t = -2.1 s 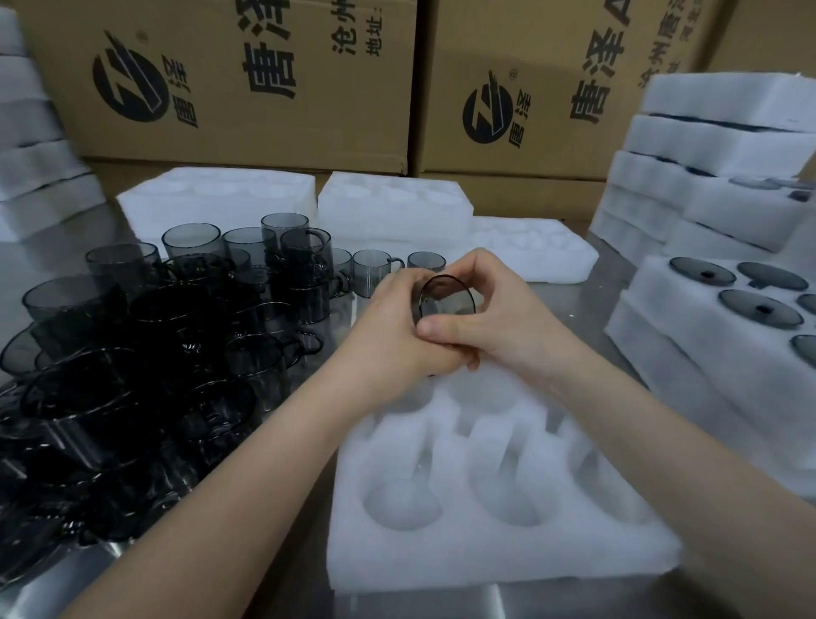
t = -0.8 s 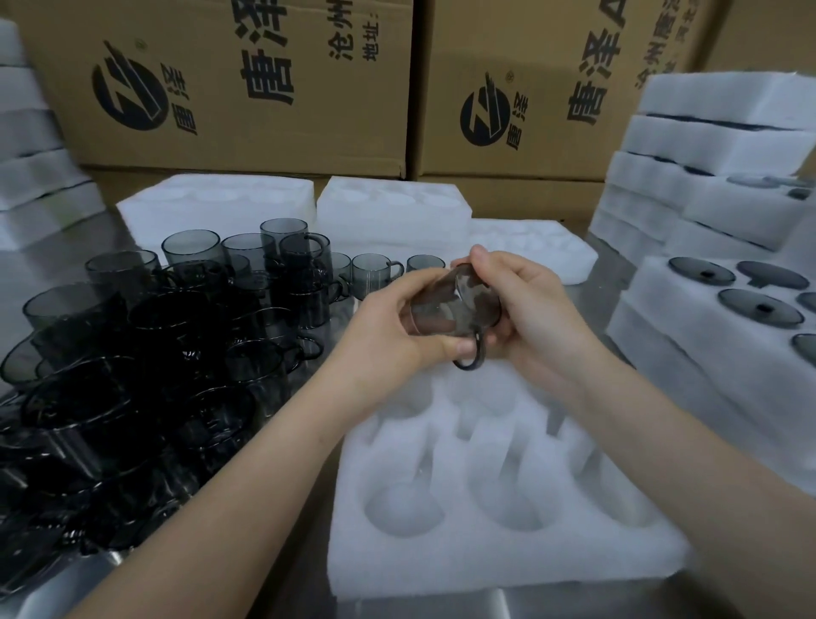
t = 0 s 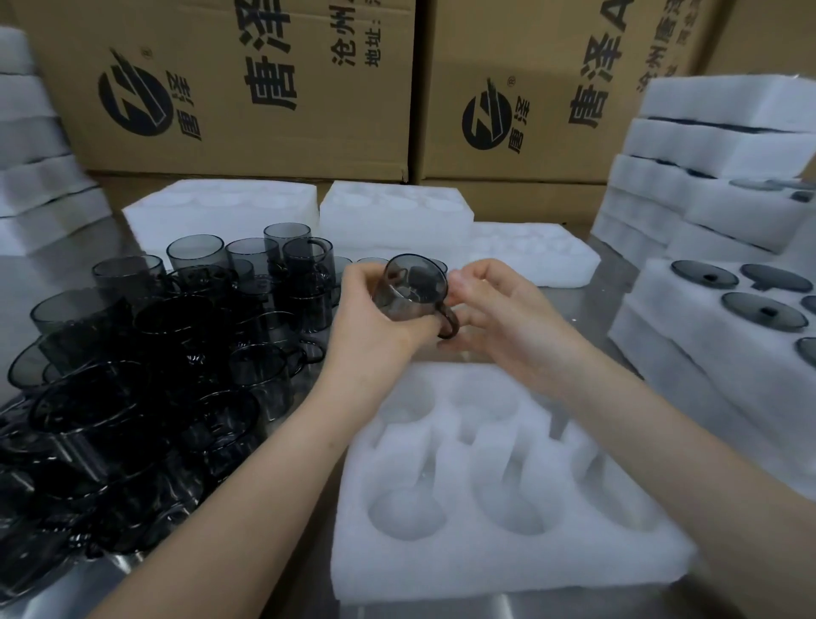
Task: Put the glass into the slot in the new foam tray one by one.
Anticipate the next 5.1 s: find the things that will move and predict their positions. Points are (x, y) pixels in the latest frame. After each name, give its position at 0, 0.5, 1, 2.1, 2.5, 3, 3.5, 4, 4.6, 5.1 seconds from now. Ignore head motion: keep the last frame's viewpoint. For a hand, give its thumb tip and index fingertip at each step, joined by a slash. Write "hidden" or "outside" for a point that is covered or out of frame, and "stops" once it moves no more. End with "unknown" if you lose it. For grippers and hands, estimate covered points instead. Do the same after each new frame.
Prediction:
small smoky glass cup with handle: (413, 288) (424, 277) (414, 281) (447, 286) (460, 295) (445, 297) (462, 292) (459, 302) (457, 303) (416, 345)
left hand: (456, 324)/(405, 273) (435, 290)/(425, 265) (419, 260)/(436, 283) (454, 320)/(441, 249) (494, 337)/(459, 279) (487, 342)/(451, 255) (474, 351)/(465, 259) (500, 339)/(456, 259) (489, 349)/(465, 265) (378, 373)/(393, 352)
right hand: (441, 275)/(453, 290) (460, 279)/(451, 301) (459, 262)/(451, 294) (465, 263)/(447, 242) (477, 258)/(457, 266) (457, 264)/(422, 284) (478, 259)/(447, 269) (473, 266)/(434, 260) (469, 260)/(431, 264) (419, 369)/(399, 301)

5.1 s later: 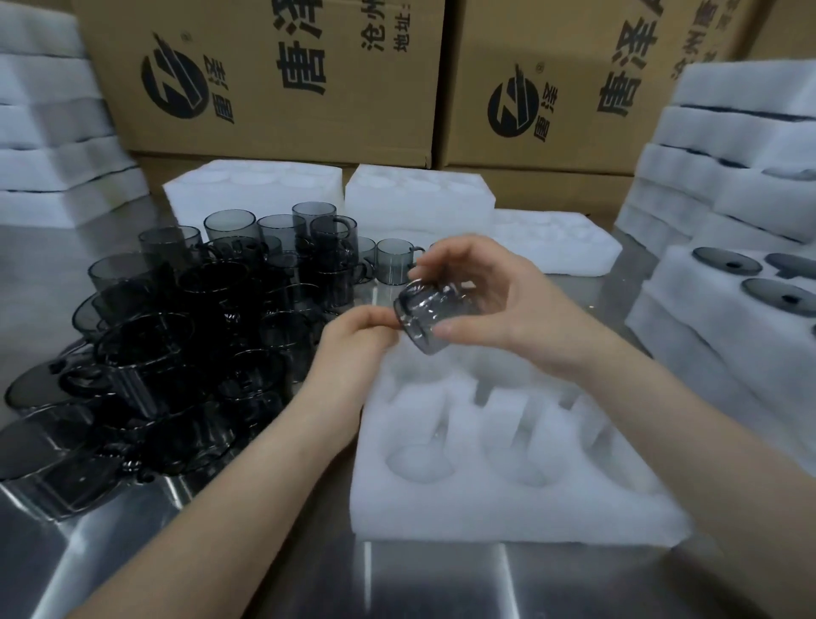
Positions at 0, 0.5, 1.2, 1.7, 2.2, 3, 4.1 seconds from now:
small smoky glass cup with handle: (435, 313) (408, 355) (422, 361) stops
small smoky glass cup with handle: hidden (444, 262) (444, 262) (446, 262) (452, 273) (459, 281) (469, 278)
left hand: (397, 343)/(412, 323) (380, 351)/(411, 326) (381, 300)/(403, 317) (414, 349)/(426, 333) (447, 318)/(422, 274) (470, 319)/(454, 268) (496, 311)/(474, 262)
right hand: (436, 334)/(420, 269) (432, 365)/(360, 370) (404, 348)/(372, 324) (465, 274)/(455, 255) (458, 267)/(472, 270) (433, 259)/(464, 269) (453, 242)/(484, 263)

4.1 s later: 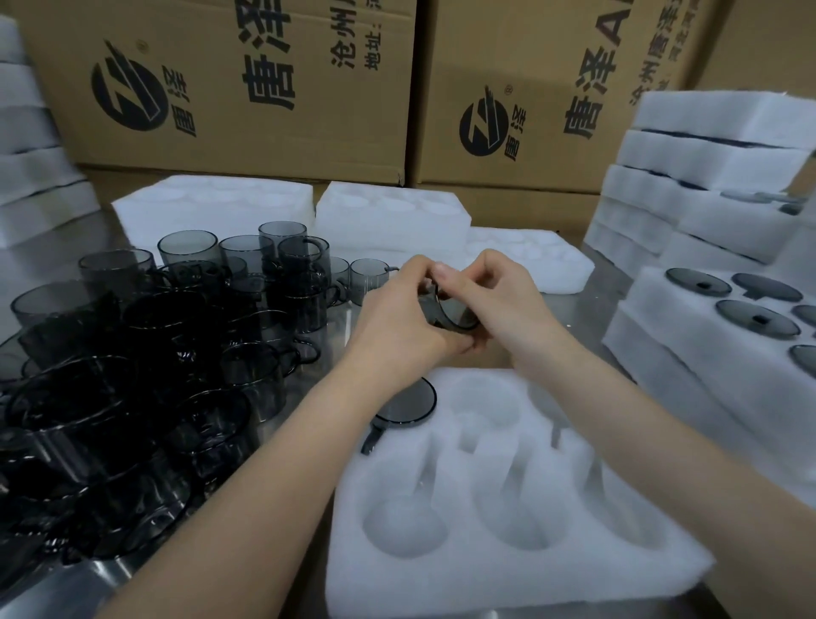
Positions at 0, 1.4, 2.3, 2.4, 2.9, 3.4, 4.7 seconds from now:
small smoky glass cup with handle: (449, 304) (435, 291) (418, 281) (418, 284) (410, 295) (424, 293) (455, 284)
left hand: (478, 338)/(454, 287) (459, 308)/(449, 279) (456, 291)/(419, 242) (448, 281)/(419, 248) (396, 243)/(428, 289) (452, 292)/(426, 259) (472, 317)/(455, 258)
right hand: (431, 266)/(464, 287) (457, 280)/(437, 266) (448, 276)/(445, 306) (446, 274)/(447, 305) (446, 287)/(427, 304) (452, 268)/(480, 317) (473, 251)/(436, 267)

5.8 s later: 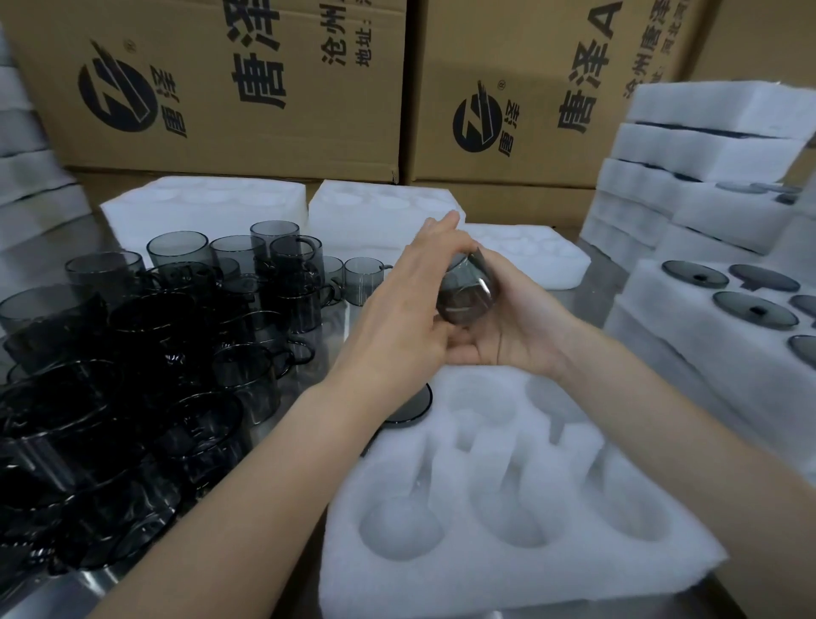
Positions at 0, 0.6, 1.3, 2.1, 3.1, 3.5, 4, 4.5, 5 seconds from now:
small smoky glass cup with handle: (464, 287) (456, 296) (461, 293) (473, 301) (451, 298) (456, 302) (412, 276) (467, 339) (483, 383)
left hand: (433, 323)/(486, 243) (480, 321)/(449, 247) (478, 323)/(458, 223) (469, 335)/(480, 234) (476, 334)/(437, 243) (492, 339)/(467, 263) (420, 237)/(411, 260) (402, 266)/(424, 291) (437, 309)/(451, 324)
right hand: (457, 244)/(418, 273) (447, 261)/(438, 268) (457, 255)/(426, 257) (456, 258)/(441, 252) (448, 264)/(444, 266) (454, 242)/(439, 274) (433, 272)/(431, 220) (507, 350)/(447, 306) (524, 389)/(422, 393)

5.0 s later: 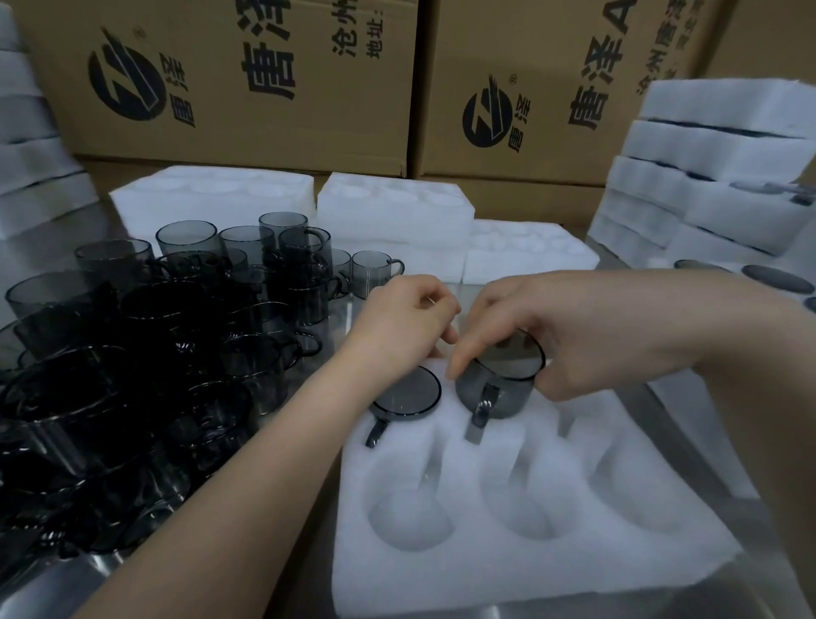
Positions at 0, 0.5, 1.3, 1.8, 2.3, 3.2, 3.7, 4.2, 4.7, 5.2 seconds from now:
small smoky glass cup with handle: (500, 375) (489, 393) (479, 392) stops
small smoky glass cup with handle: (371, 272) (371, 272) (371, 272) (425, 291) (452, 286) (472, 288) (464, 284) (466, 268) (437, 253) (445, 271)
left hand: (447, 303)/(460, 318) (417, 280)/(438, 289) (450, 329)/(444, 347) (459, 332)/(443, 350) (472, 330)/(428, 271) (467, 322)/(444, 277) (464, 320)/(433, 282) (469, 297)/(436, 270) (446, 286)/(393, 260) (452, 257)/(413, 268)
right hand: (535, 385)/(432, 386) (417, 360)/(398, 326) (404, 299)/(383, 255) (422, 277)/(427, 281) (447, 281)/(442, 258) (470, 256)/(464, 268) (437, 290)/(454, 266) (478, 249)/(461, 260) (444, 268)/(441, 295) (466, 259)/(459, 284)

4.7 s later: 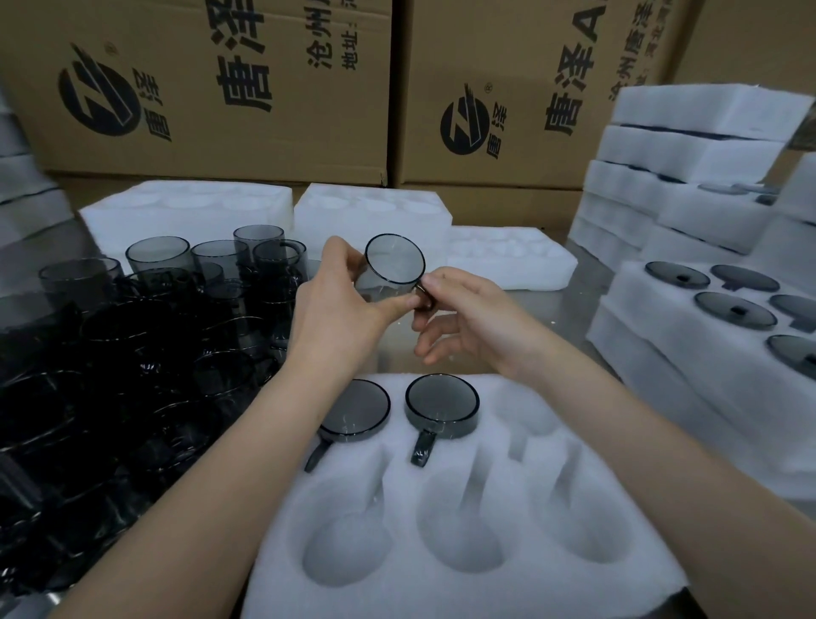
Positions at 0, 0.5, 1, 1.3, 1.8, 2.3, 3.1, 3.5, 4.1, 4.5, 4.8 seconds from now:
small smoky glass cup with handle: (391, 269) (396, 288) (404, 293) (408, 276) (433, 297) (436, 288) (437, 275) (435, 283) (436, 286) (439, 309) (441, 316)
left hand: (421, 296)/(367, 271) (423, 267)/(388, 278) (435, 280)/(400, 283) (445, 292)/(408, 260) (429, 266)/(439, 249) (456, 323)/(415, 277) (448, 318)/(417, 265) (453, 320)/(433, 237) (467, 339)/(431, 221) (456, 341)/(442, 236) (457, 349)/(461, 245)
right hand: (418, 278)/(415, 305) (438, 269)/(432, 294) (444, 254)/(459, 304) (464, 243)/(446, 285) (436, 262)/(407, 263) (449, 249)/(427, 234) (458, 241)/(408, 256) (454, 247)/(413, 271) (449, 254)/(405, 266) (434, 276)/(401, 271) (441, 277)/(410, 259)

